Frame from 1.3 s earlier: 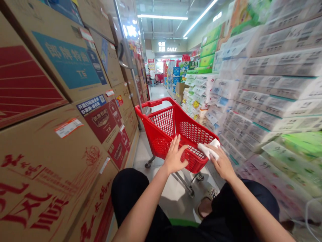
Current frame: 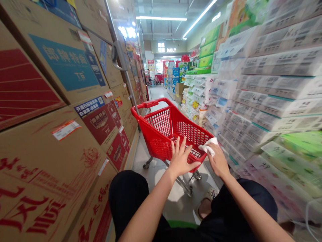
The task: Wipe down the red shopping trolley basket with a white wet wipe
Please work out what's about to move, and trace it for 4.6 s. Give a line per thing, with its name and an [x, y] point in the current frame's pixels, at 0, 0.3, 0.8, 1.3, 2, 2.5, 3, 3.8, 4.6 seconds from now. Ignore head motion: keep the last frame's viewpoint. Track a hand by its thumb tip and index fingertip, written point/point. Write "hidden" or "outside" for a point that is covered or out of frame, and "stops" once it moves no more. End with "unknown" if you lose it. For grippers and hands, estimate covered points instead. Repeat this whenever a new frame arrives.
white wet wipe: [209, 146] [202, 154] [205, 154] [206, 152] [198, 160] [208, 151] [215, 148] [211, 153] [209, 137]
left hand: [199, 165]/[193, 146] [198, 167]/[192, 147] [196, 166]/[191, 151] [192, 164]/[192, 147] [190, 161]/[192, 143] [197, 156]/[201, 141] [201, 162]/[206, 145] [206, 167]/[210, 146] [205, 169]/[206, 145]
right hand: [206, 153]/[203, 146] [201, 164]/[197, 152] [203, 164]/[200, 151] [203, 160]/[200, 148] [194, 173]/[197, 158] [202, 158]/[210, 150] [214, 151]/[216, 143] [207, 160]/[211, 150] [206, 139]/[203, 135]

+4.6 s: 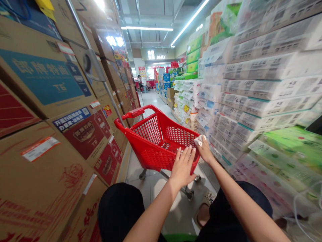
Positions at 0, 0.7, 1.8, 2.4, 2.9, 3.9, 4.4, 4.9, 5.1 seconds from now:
red shopping trolley: [160, 141] [160, 141] [161, 141] [163, 138] [164, 140] [169, 139] stops
white wet wipe: [200, 141] [199, 139] [199, 152] [190, 149] [204, 146] [188, 141] [181, 140] [180, 140] [198, 139]
left hand: [198, 174]/[196, 150] [197, 174]/[196, 149] [185, 167]/[185, 146] [173, 158]/[173, 139] [178, 158]/[181, 140] [165, 150]/[166, 134] [169, 150]/[170, 133] stops
right hand: [196, 143]/[195, 139] [198, 144]/[197, 138] [204, 162]/[200, 149] [181, 157]/[179, 143] [197, 152]/[197, 140] [185, 153]/[181, 140] [179, 151]/[175, 138] [176, 149]/[171, 137] [194, 147]/[191, 136]

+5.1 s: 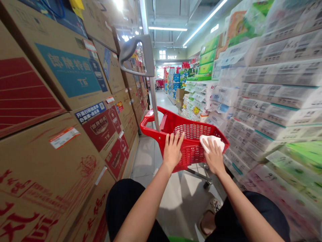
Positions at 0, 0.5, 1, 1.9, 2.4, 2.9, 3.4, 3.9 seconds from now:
red shopping trolley: [183, 139] [183, 139] [184, 138] [180, 137] [179, 139] [178, 136] [174, 134] [173, 135]
white wet wipe: [212, 143] [204, 142] [194, 143] [177, 137] [166, 136] [180, 144] [172, 142] [165, 139]
left hand: [180, 151]/[185, 133] [179, 151]/[183, 133] [182, 150]/[187, 133] [191, 147]/[188, 134] [172, 141]/[167, 128] [189, 151]/[189, 140] [182, 153]/[177, 139] [175, 143]/[169, 133]
right hand: [206, 152]/[204, 140] [201, 153]/[198, 141] [189, 154]/[184, 142] [182, 151]/[183, 135] [198, 151]/[196, 142] [195, 154]/[195, 143] [187, 158]/[189, 143] [189, 159]/[185, 148]

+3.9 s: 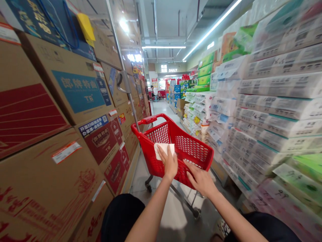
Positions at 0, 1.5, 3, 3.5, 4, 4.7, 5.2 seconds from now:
white wet wipe: [164, 151] [170, 160] [178, 159] [171, 158] [167, 159] [170, 167] [166, 167]
left hand: [174, 156]/[168, 145] [176, 164]/[179, 157] [189, 168]/[186, 159] [185, 167]/[182, 157] [179, 167]/[173, 154] [177, 175]/[181, 163] [169, 176]/[176, 166]
right hand: [189, 173]/[184, 161] [189, 174]/[186, 164] [192, 171]/[191, 157] [193, 163]/[200, 150] [187, 165]/[197, 153] [186, 167]/[196, 153] [182, 171]/[192, 154]

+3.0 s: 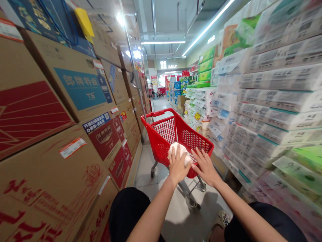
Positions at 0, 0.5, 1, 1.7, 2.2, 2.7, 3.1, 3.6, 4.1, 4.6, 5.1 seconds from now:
red shopping trolley: [176, 141] [175, 142] [174, 142] [174, 143] [172, 142] [170, 143] [167, 142] [165, 140] [173, 141] [187, 139] [196, 140]
white wet wipe: [180, 153] [173, 152] [169, 153] [172, 160] [168, 160] [181, 163] [164, 159] [164, 158] [161, 155] [182, 161] [181, 156]
left hand: [190, 161]/[187, 152] [187, 160]/[183, 151] [181, 160]/[175, 148] [179, 167]/[183, 156] [171, 169]/[178, 159] [186, 171]/[192, 161] [168, 167]/[174, 157] [170, 162]/[173, 157] [167, 162]/[170, 153] [188, 171]/[191, 160] [182, 164]/[187, 154]
right hand: [193, 164]/[193, 150] [194, 157]/[201, 144] [189, 159]/[199, 147] [188, 160]/[197, 147] [184, 164]/[193, 148] [190, 163]/[196, 147] [180, 174]/[187, 156] [181, 160]/[181, 147] [179, 170]/[181, 154] [189, 170]/[188, 151] [194, 171]/[193, 152]

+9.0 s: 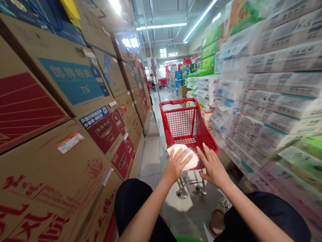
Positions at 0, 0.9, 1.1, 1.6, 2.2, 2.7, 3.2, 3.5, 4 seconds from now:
white wet wipe: [183, 156] [184, 152] [194, 163] [190, 157] [183, 144] [181, 142] [201, 156] [194, 151] [194, 155]
left hand: [186, 168]/[193, 155] [181, 159]/[188, 150] [192, 168]/[200, 161] [186, 162]/[196, 156] [181, 148]/[188, 142] [180, 146]/[188, 141] [200, 161]/[207, 153] [190, 155]/[200, 149] [190, 161]/[202, 155]
right hand: [202, 169]/[199, 148] [208, 169]/[206, 149] [210, 169]/[208, 149] [212, 166]/[209, 147] [202, 167]/[203, 146] [209, 171]/[209, 151] [212, 170]/[219, 150] [210, 170]/[216, 149] [208, 169]/[213, 148]

